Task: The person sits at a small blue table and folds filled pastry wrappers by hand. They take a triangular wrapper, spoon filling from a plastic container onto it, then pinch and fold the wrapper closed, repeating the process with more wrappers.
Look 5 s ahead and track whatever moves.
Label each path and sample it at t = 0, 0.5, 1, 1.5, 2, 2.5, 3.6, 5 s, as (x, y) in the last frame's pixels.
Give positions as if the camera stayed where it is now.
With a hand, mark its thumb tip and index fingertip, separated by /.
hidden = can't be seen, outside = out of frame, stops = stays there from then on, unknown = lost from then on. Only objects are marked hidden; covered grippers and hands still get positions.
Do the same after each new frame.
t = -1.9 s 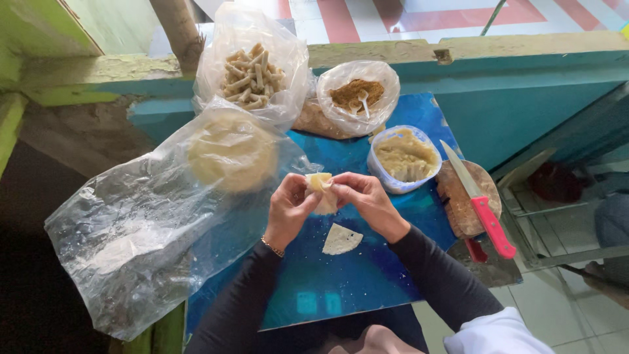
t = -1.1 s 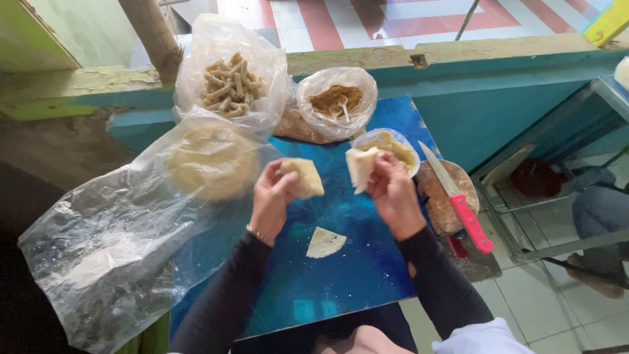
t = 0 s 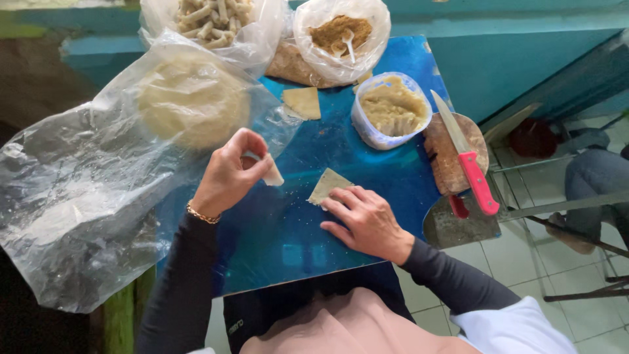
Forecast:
triangular pastry wrapper with small holes: (272, 173) (333, 194) (333, 186) (314, 218) (293, 230) stops
left hand: (271, 162)/(265, 153) (327, 187)/(342, 160) (319, 178)/(333, 154) (302, 213)/(312, 190) (274, 224)/(270, 208) (318, 211)/(319, 201) (326, 205)/(324, 195) (287, 220)/(287, 210)
right hand: (330, 219)/(329, 202) (342, 186)/(337, 174) (341, 173)/(336, 162) (327, 211)/(321, 199) (396, 152)/(399, 141) (395, 146)/(399, 127) (363, 163)/(338, 162) (371, 157)/(383, 142)

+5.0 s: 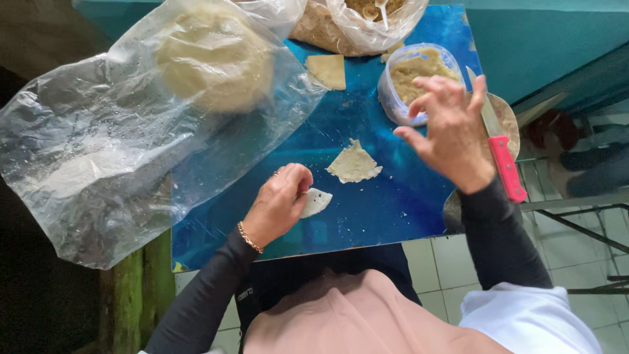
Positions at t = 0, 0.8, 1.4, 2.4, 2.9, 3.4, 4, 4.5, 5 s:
small white plastic spoon: (382, 11) (382, 11) (382, 11) (380, 5) (379, 3) (378, 2) (373, 8) (381, 3) (375, 146)
left hand: (304, 193)/(305, 183) (302, 220)/(305, 204) (297, 224)/(303, 206) (291, 224)/(294, 210) (281, 217)/(284, 204) (287, 210)/(292, 198) (297, 197)/(302, 185) (296, 182)/(302, 170) (327, 151)/(329, 140)
right hand: (397, 135)/(413, 119) (343, 195)/(317, 180) (327, 177)/(304, 170) outside/(378, 0) outside outside outside/(378, 2) outside/(397, 1) (400, 136)/(392, 138)

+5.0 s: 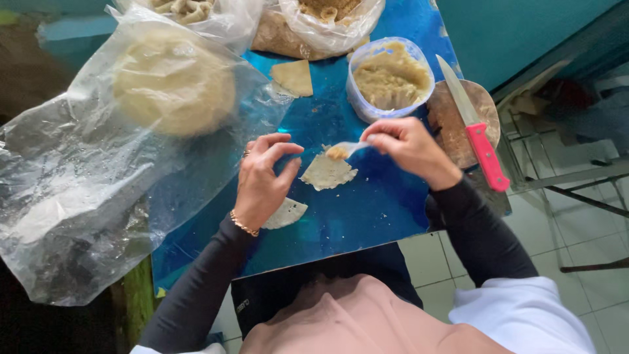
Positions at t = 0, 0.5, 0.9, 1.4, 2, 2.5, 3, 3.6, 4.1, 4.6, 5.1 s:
triangular pastry wrapper with ragged edges: (327, 171) (333, 168) (331, 169) (328, 169) (329, 170) (330, 169) (326, 166) (326, 161) (327, 161) (327, 157) (327, 153)
small white plastic spoon: (349, 148) (344, 165) (347, 162) outside (334, 13) stops
left hand: (298, 161)/(298, 150) (331, 169)/(324, 138) (314, 174)/(312, 156) (303, 175)/(299, 168) (310, 178)/(302, 172) (312, 176)/(305, 176) (322, 184)/(321, 168) (322, 178)/(320, 175) (322, 168)/(315, 162) (321, 166)/(319, 166) (325, 166)/(323, 162)
right hand: (372, 137)/(365, 139) (360, 159)/(355, 157) (366, 157)/(361, 154) outside (350, 173)/(356, 169) (347, 172)/(355, 169) (332, 182)/(337, 170) (335, 176)/(334, 170) (334, 178)/(332, 170) (332, 175)/(331, 166) (332, 168)/(334, 159)

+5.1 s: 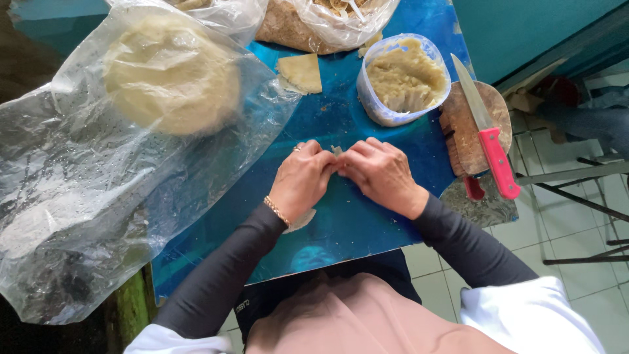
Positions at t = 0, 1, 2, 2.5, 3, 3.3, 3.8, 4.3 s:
triangular pastry wrapper with small holes: (303, 218) (303, 218) (303, 218) (304, 216) (338, 190) (334, 189) stops
left hand: (333, 167)/(331, 164) (334, 162)/(331, 156) (273, 203)/(262, 195) (291, 214)/(290, 211) (327, 186)/(328, 173) (321, 193)/(319, 185) (315, 204)/(320, 192) (315, 204)/(318, 192)

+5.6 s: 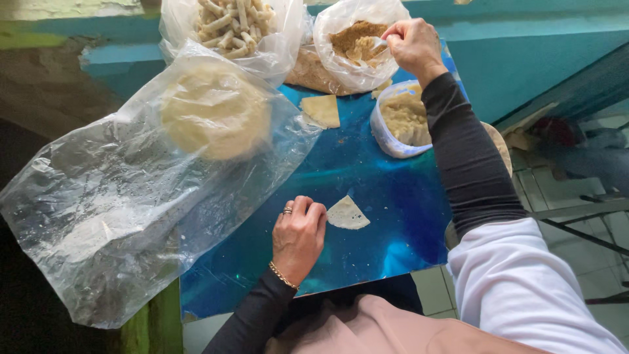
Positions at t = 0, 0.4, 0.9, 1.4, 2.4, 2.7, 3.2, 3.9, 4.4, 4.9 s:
small white plastic spoon: (376, 44) (376, 52) (362, 212) (360, 217) (363, 48) hidden hidden hidden hidden hidden
left hand: (324, 216)/(321, 214) (325, 213)/(322, 212) (330, 211)/(325, 206) (348, 212)/(335, 193) (331, 219)/(326, 213) (333, 218)/(328, 217) (337, 221)/(337, 207) (333, 226)/(334, 221) (340, 211)/(339, 209) (343, 217)/(340, 213)
right hand: (390, 38)/(383, 38) (393, 45)/(386, 47) (376, 213)/(370, 207) (375, 221)/(365, 213) (379, 48)/(383, 45) (367, 225)/(377, 217) (363, 225)/(367, 220) (347, 233)/(350, 217) (350, 215)/(353, 209) (349, 212)/(352, 210)

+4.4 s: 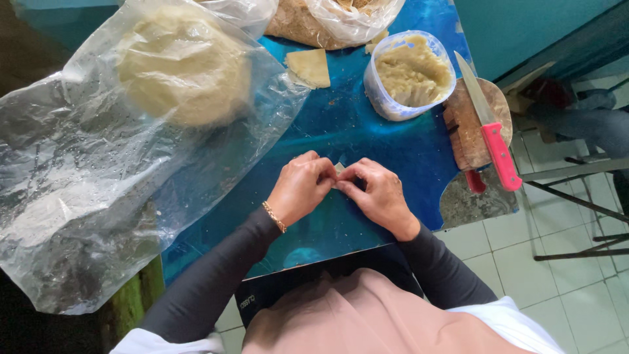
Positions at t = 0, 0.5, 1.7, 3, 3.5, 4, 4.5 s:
left hand: (331, 178)/(330, 177) (334, 184)/(330, 181) (332, 174)/(334, 168) (282, 118)/(283, 115) (275, 115)/(279, 109) (304, 89)/(311, 69) (303, 91)/(307, 80)

